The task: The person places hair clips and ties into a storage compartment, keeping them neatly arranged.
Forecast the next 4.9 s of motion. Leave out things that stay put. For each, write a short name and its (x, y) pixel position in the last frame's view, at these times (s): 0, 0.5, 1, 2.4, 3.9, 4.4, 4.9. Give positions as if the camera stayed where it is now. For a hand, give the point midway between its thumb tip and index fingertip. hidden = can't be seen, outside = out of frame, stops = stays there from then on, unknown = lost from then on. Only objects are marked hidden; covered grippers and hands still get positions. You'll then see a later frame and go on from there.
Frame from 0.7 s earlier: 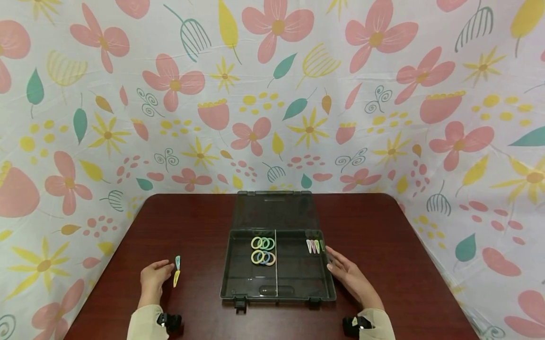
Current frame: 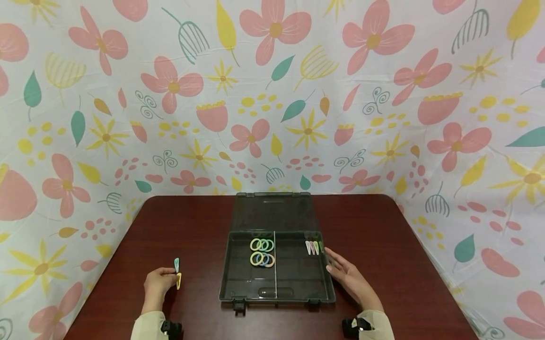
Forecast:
yellow hair clip: (179, 280) (181, 282) (184, 280) (284, 227) (304, 248) stops
left hand: (184, 275) (188, 278) (192, 276) (292, 225) (312, 247) stops

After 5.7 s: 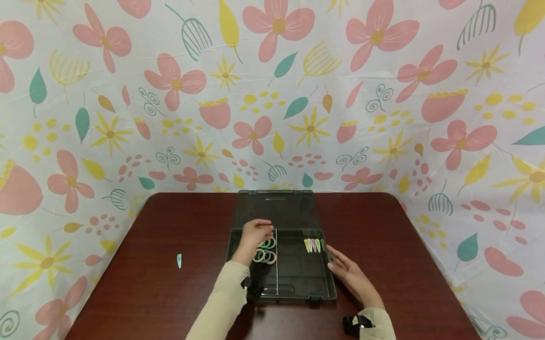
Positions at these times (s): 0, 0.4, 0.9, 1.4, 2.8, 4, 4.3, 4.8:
light blue hair clip: (180, 260) (180, 260) (180, 260) (180, 260) (190, 249) (262, 217) (276, 218) (299, 227)
left hand: (281, 225) (243, 226) (192, 243) (182, 258) (198, 248) (271, 214) (285, 215) (308, 225)

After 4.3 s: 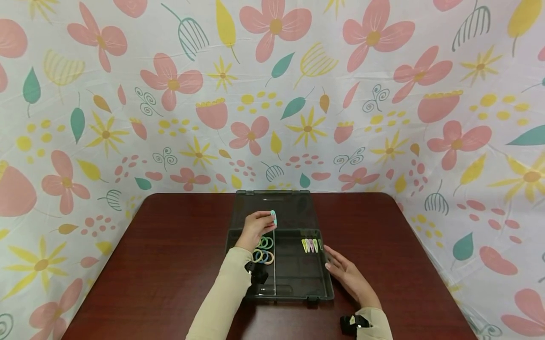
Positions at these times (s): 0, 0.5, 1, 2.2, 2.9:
light blue hair clip: (273, 218) (296, 227) (302, 236) (299, 245) (300, 245)
left hand: (283, 215) (305, 225) (310, 234) (307, 244) (306, 245)

